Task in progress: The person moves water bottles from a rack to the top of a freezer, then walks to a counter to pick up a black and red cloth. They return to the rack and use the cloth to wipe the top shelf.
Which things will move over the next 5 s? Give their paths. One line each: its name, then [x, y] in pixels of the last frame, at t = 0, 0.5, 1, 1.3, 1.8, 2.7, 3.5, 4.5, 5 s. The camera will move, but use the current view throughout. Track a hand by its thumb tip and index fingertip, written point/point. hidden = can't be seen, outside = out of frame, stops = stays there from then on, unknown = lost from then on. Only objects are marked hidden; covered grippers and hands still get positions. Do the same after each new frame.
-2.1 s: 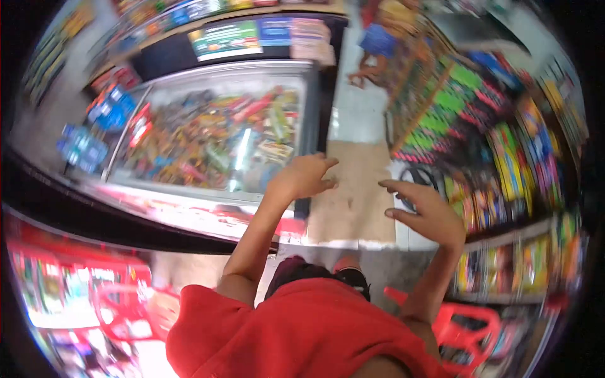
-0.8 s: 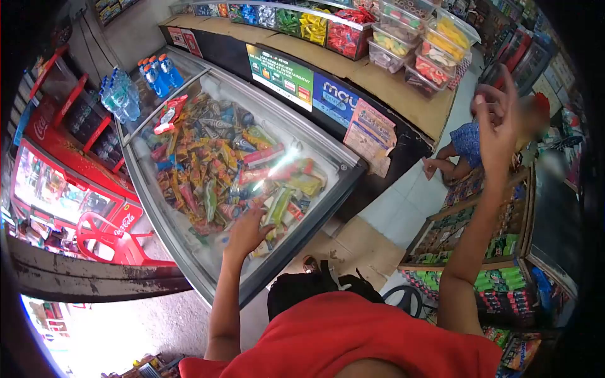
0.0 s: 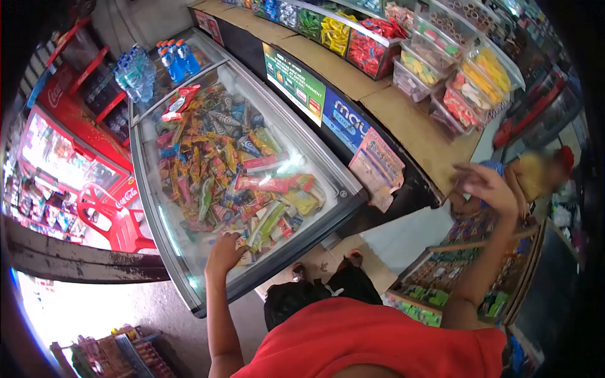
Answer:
left hand: [246, 248]/[239, 235] [298, 219]/[284, 208] [295, 226]/[275, 218] [289, 224]/[277, 223] [304, 224]/[301, 222] [477, 177]/[474, 173] [477, 84]/[476, 83] [506, 93]/[506, 94] [518, 108]/[518, 110]
right hand: [468, 184]/[461, 162] [493, 191]/[490, 185] [479, 191]/[476, 185] [439, 192]/[437, 187] [475, 174]/[472, 173] [492, 145]/[489, 143] [496, 107]/[493, 105] [517, 108]/[517, 109] [517, 139]/[517, 143]

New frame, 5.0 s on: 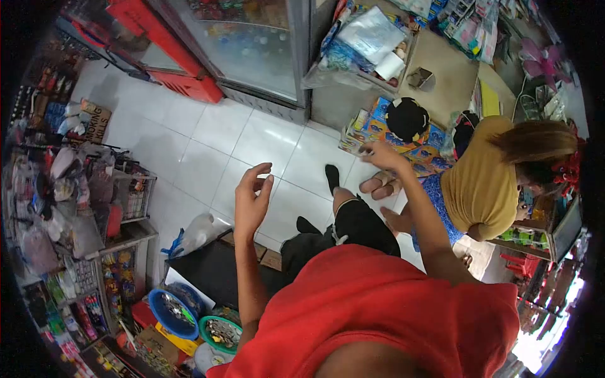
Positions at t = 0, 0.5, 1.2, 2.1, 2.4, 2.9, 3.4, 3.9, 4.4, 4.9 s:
black and red cloth: [407, 119] [408, 114] [392, 100] [294, 309] [354, 329] [441, 332] [485, 305] [516, 298] [531, 299] [534, 301]
left hand: [270, 177]/[268, 165] [299, 120]/[296, 116] [297, 119]/[294, 117] [284, 305]/[279, 310] [347, 336]/[347, 337] [435, 339]/[431, 336] [488, 307]/[482, 306] [522, 296]/[515, 296] [532, 301]/[529, 301] [536, 302]/[532, 302]
right hand: [363, 159]/[362, 151] [398, 130]/[398, 116] [403, 81]/[400, 83] [255, 290]/[254, 294] [260, 334]/[261, 334] [413, 354]/[413, 351] [464, 331]/[463, 328] [505, 314]/[506, 311] [515, 308]/[515, 307] [518, 310]/[517, 308]

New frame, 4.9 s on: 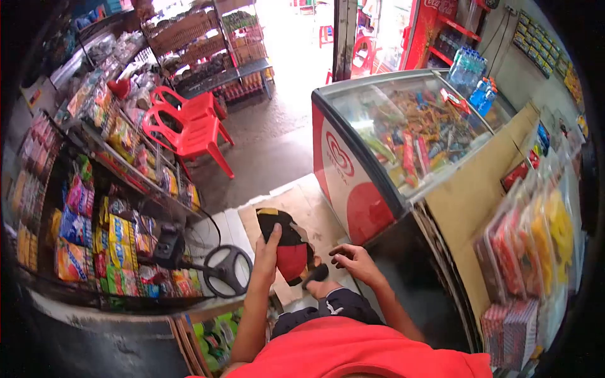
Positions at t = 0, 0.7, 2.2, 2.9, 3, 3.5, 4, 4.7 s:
black and red cloth: [287, 248] [362, 178] [264, 106] [262, 105] [261, 106] [247, 101] [258, 87] [294, 59]
left hand: [276, 226]/[283, 225] [363, 158]/[366, 164] [265, 94]/[269, 101] [263, 93]/[268, 100] [262, 94]/[267, 101] [246, 91]/[251, 97] [253, 78]/[262, 86] [292, 55]/[298, 59]
right hand: [336, 257]/[331, 255] [367, 208]/[366, 199] [294, 108]/[292, 108] [280, 110]/[278, 111] [278, 111]/[276, 113] [262, 102]/[260, 103] [269, 83]/[267, 85] [294, 58]/[297, 59]

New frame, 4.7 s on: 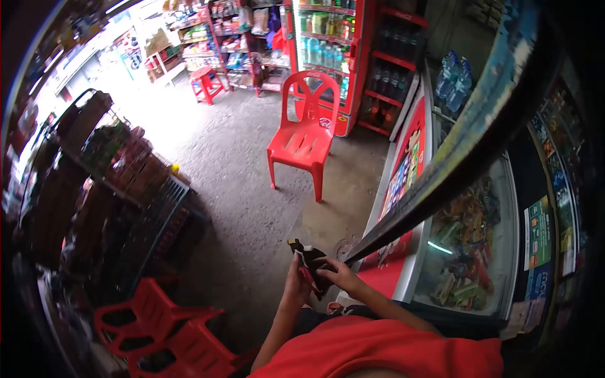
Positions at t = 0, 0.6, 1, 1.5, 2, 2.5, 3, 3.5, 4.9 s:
black and red cloth: [313, 268] [286, 160] [297, 134] [316, 120] [294, 98] [330, 95] [379, 99] [384, 79] [414, 10]
left hand: [295, 256]/[312, 254] [276, 154]/[285, 151] [289, 128]/[296, 126] [310, 113]/[318, 114] [292, 86]/[302, 91] [329, 82]/[336, 88] [385, 94]/[387, 102] [385, 80]/[381, 80] [387, 5]/outside
right hand: [318, 272]/[313, 261] [324, 165]/[324, 159] [332, 121]/[332, 118] [335, 122]/[337, 121] [311, 102]/[310, 102] [338, 96]/[345, 98] [397, 106]/[397, 110] [385, 69]/[387, 75] [411, 8]/[414, 7]

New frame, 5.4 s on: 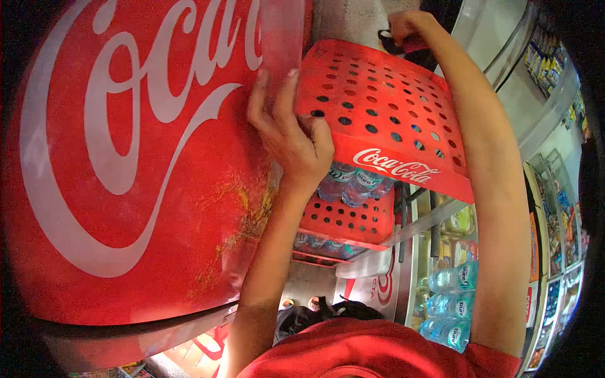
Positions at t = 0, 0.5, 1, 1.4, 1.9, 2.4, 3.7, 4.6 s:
black and red cloth: [401, 47] [361, 47] [334, 58] [339, 77] [324, 76] [331, 106] [393, 132] [344, 104]
left hand: [307, 115]/[290, 71] [306, 114]/[289, 71] [308, 116]/[291, 74] [306, 116]/[291, 74] [294, 126]/[289, 85] [298, 121]/[291, 84] [301, 118]/[290, 83] [302, 117]/[299, 85]
right hand: [385, 39]/[387, 35] [351, 46]/[360, 43] [324, 51]/[323, 47] [329, 71]/[313, 66] [330, 71]/[314, 67] [344, 97]/[309, 96] [419, 133]/[390, 136] [364, 99]/[342, 91]

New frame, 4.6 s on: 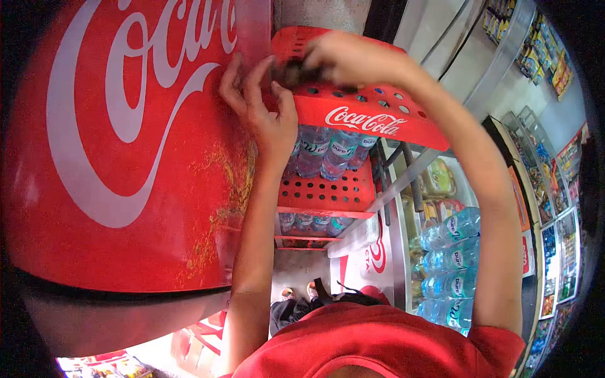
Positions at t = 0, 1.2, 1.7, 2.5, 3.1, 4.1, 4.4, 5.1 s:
black and red cloth: [310, 74] [342, 83] [280, 57] [293, 36] [297, 39] [318, 39] [333, 44] [305, 38]
left hand: [274, 86]/[270, 57] [274, 86]/[270, 59] [271, 87]/[268, 60] [273, 87]/[275, 62] [273, 87]/[278, 65] [274, 87]/[279, 69] [276, 87]/[281, 71] [277, 87]/[284, 76]
right hand: [327, 67]/[307, 63] [364, 76]/[338, 77] [289, 63]/[278, 58] [297, 39]/[282, 33] [299, 37]/[278, 33] [303, 34]/[304, 31] [310, 40]/[319, 37] [293, 34]/[287, 31]

